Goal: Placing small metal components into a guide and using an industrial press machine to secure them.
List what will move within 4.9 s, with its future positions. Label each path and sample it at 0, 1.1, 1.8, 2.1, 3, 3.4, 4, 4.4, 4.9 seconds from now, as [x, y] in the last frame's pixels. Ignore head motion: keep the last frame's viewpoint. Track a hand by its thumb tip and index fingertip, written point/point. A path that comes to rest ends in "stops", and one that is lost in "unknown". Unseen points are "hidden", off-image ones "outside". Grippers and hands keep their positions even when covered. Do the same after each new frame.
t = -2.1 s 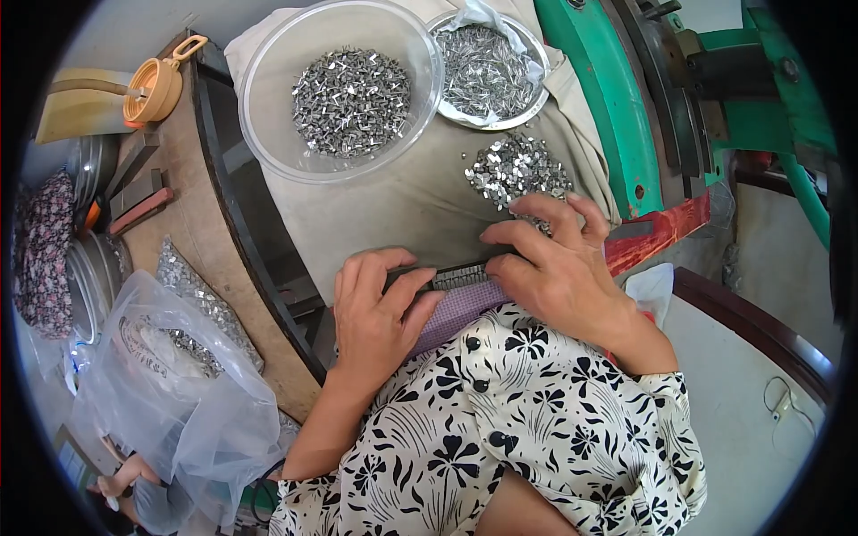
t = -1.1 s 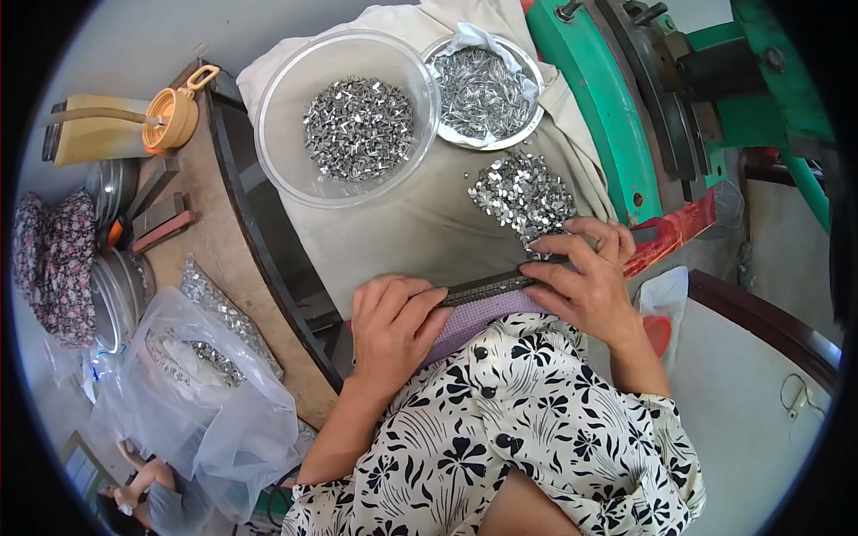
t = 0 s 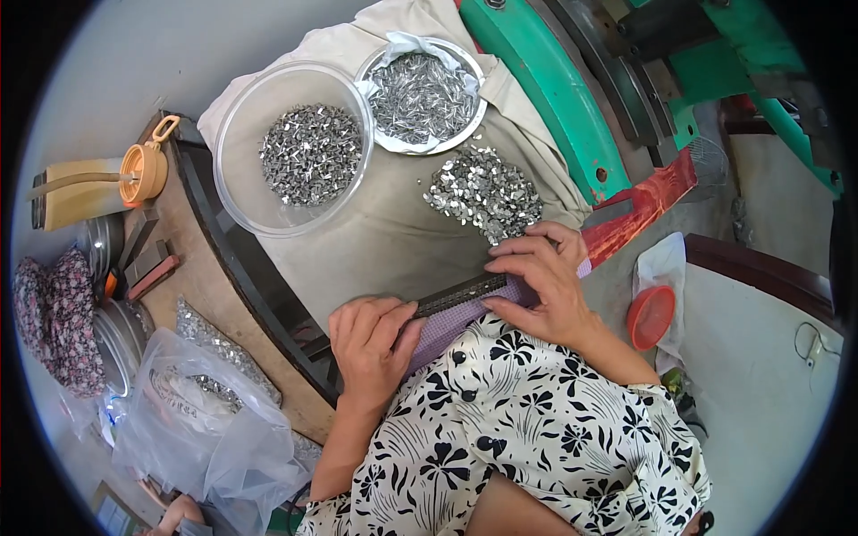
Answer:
left hand: [416, 324]/[409, 309] [412, 293]/[404, 274] [392, 204]/[387, 177] [404, 167]/[402, 134] [414, 97]/[408, 82] [415, 99]/[405, 97] [417, 86]/[422, 75] [418, 167]/[415, 162] [431, 259]/[429, 249]
right hand: [487, 303]/[492, 265] [505, 284]/[501, 280] [425, 130]/[424, 127] [424, 136]/[418, 127] [429, 76]/[421, 84] [425, 86]/[408, 97] [431, 64]/[421, 83] [427, 147]/[428, 151] [438, 224]/[451, 211]

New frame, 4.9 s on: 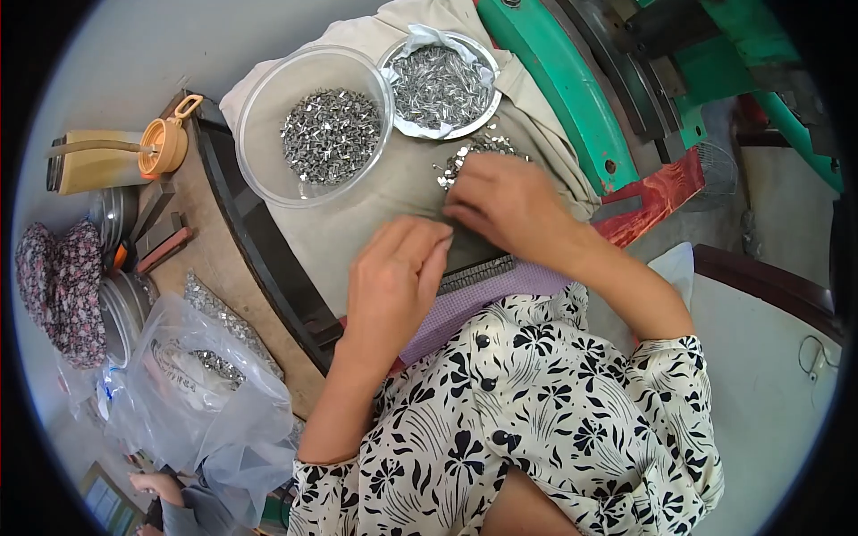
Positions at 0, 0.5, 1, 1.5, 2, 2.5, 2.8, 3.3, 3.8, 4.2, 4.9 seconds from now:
slotted metal guide bar: [471, 275] [482, 271] [491, 267] [494, 264] [494, 263] [493, 263] [493, 263] [492, 263] [460, 279] [438, 289] [431, 292]
left hand: [443, 242]/[442, 232] [484, 273]/[487, 263] [481, 275]/[484, 267] [478, 273]/[481, 267] [475, 275]/[482, 267] [474, 276]/[481, 265] [474, 277]/[481, 266] [476, 278]/[481, 267] [418, 309]/[404, 286] [430, 308]/[418, 290] [430, 307]/[416, 288]
right hand: [451, 210]/[464, 198] [477, 213]/[487, 200] [479, 225]/[488, 217] [471, 235]/[480, 226] [468, 235]/[475, 225] [468, 234]/[474, 224] [469, 233]/[476, 223] [466, 235]/[474, 223] [470, 247]/[476, 238] [448, 279]/[452, 269] [443, 286]/[444, 272]

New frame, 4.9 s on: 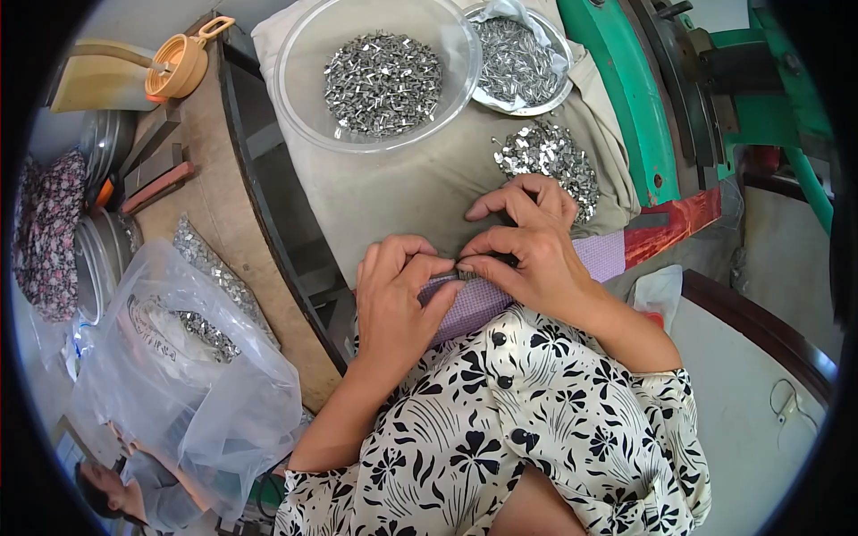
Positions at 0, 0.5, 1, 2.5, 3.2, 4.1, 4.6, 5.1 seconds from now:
slotted metal guide bar: [459, 273] [465, 270] [463, 271] [490, 266] [490, 266] [499, 266] stops
right hand: [472, 269]/[475, 254] [475, 269]/[475, 252] [479, 269]/[481, 253] [513, 260]/[520, 248] [523, 261]/[526, 249] [563, 3]/[563, 1] outside [520, 200]/[512, 188]

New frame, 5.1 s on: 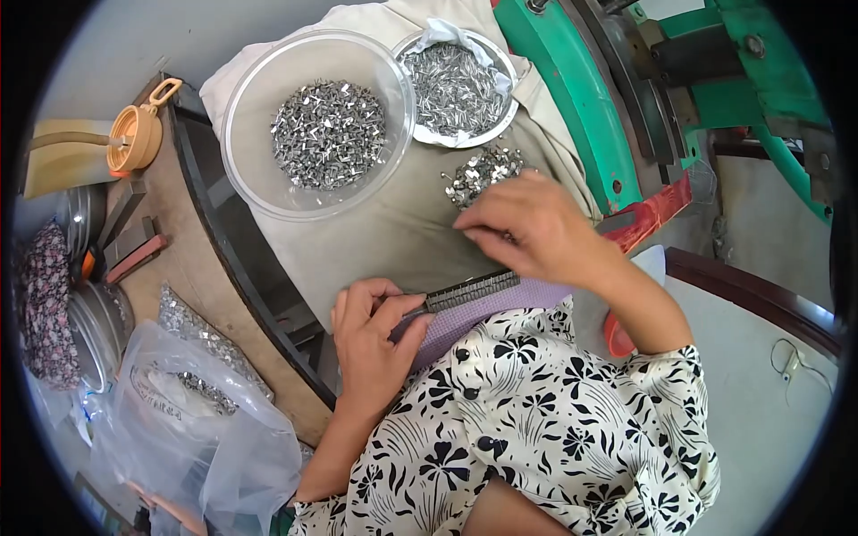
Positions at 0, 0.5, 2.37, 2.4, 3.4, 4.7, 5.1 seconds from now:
slotted metal guide bar: [471, 291] [470, 290] [462, 293] [461, 293] [460, 309] [467, 289] [474, 286]
left hand: [424, 322]/[416, 300] [417, 324]/[411, 299] [415, 324]/[411, 298] [415, 324]/[411, 298] [423, 337]/[417, 321] [426, 318]/[413, 292] [442, 258]/[433, 232]
right hand: [476, 230]/[467, 219] [477, 245]/[465, 233] [498, 278]/[498, 264] [497, 278]/[497, 265] [474, 276]/[475, 273] [507, 259]/[508, 246] [440, 113]/[437, 100]

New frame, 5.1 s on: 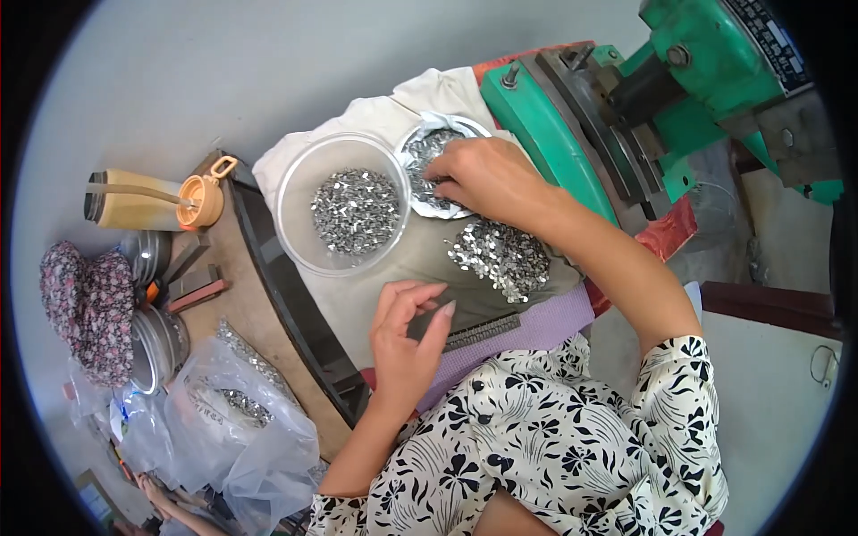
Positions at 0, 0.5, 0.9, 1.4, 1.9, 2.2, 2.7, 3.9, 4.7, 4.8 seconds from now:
left hand: [449, 309]/[440, 288] [457, 217]/[451, 181] [465, 176]/[459, 158] [457, 172]/[453, 165] [422, 277]/[419, 265] [415, 331]/[412, 321] [415, 328]/[412, 315] [416, 328]/[413, 317] [408, 328]/[408, 318] [407, 326]/[406, 317]
right hand: [445, 188]/[443, 177] [452, 173]/[455, 173] [471, 157]/[467, 162] [471, 156]/[465, 164] [478, 230]/[483, 223] [487, 287]/[487, 281] [513, 317]/[516, 308] [523, 312]/[526, 302] [606, 292]/[605, 275] [624, 288]/[626, 267]

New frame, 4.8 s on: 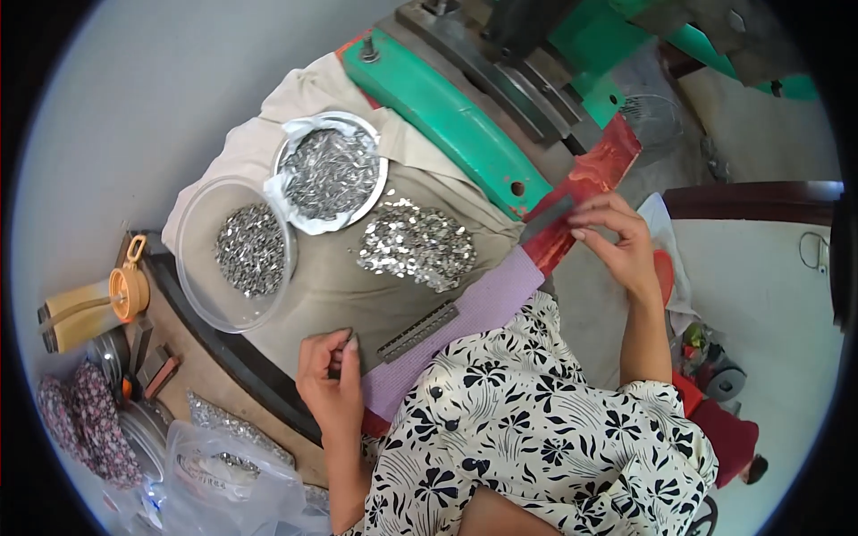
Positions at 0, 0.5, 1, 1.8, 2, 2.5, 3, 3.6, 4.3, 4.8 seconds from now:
slotted metal guide bar: [417, 331] [417, 331] [417, 331] [407, 336] [413, 332] [421, 330] [575, 146] [602, 165] [546, 104] [539, 105]
flat dark metal strip: [547, 218] [582, 223] [417, 343] [416, 341] [420, 338] [422, 330] [572, 140] [600, 163] [543, 103] [537, 104]
left hand: [350, 342]/[346, 333] [344, 341]/[341, 330] [359, 353]/[357, 356] [390, 361]/[377, 365] [394, 367]/[378, 357] [389, 362]/[382, 340] [501, 149]/[516, 117] [559, 128]/[561, 118] [536, 174]/[563, 126] [536, 182]/[561, 131]
right hand: [569, 238]/[565, 215] [581, 237]/[585, 215] [446, 341]/[429, 325] [452, 335]/[435, 312] [465, 323]/[455, 297] [465, 323]/[457, 302] [600, 174]/[617, 150] [612, 201]/[626, 187] [578, 137]/[576, 108] [545, 78]/[537, 75]

